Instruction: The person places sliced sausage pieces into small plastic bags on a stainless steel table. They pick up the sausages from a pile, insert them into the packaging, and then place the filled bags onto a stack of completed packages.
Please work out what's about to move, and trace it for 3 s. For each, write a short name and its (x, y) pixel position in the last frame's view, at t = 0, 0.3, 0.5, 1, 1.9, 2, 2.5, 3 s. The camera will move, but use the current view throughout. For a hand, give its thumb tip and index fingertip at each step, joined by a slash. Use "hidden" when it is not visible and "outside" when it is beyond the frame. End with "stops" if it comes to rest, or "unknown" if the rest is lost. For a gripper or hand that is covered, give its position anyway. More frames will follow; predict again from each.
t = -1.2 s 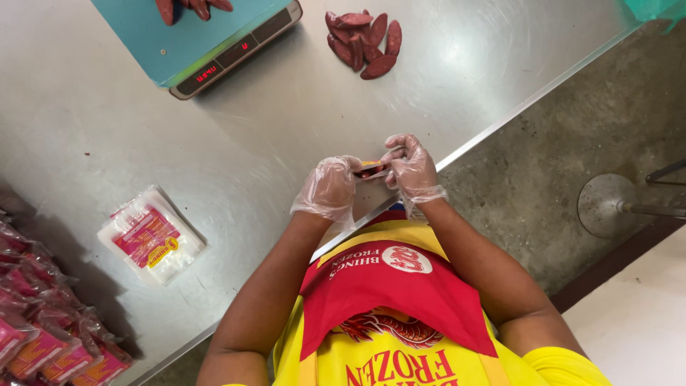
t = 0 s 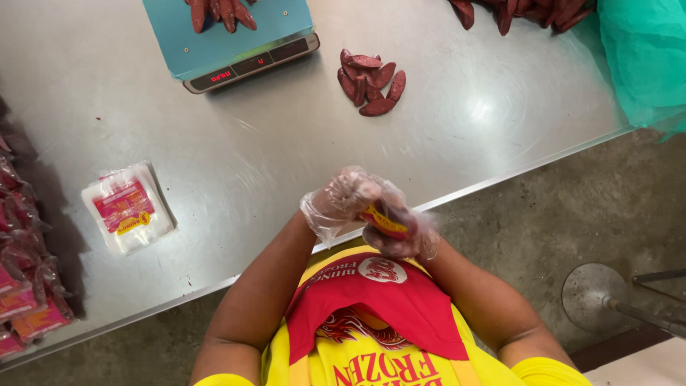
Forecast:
small labeled plastic bag of sliced sausage: (386, 220) (359, 196) (344, 196) (325, 193) (328, 196) (331, 193) (337, 201) (333, 206)
left hand: (376, 192)/(393, 201) (340, 161)/(356, 167) (321, 167)/(333, 167) (292, 173)/(307, 173) (270, 178)/(275, 175) (259, 187)/(253, 172) (316, 213)/(299, 202) (288, 195)/(273, 200)
right hand: (378, 202)/(357, 193) (364, 192)/(358, 175) (346, 175)/(345, 173) (323, 165)/(321, 166) (332, 169)/(330, 170) (337, 169)/(336, 169) (344, 179)/(341, 179) (342, 173)/(341, 173)

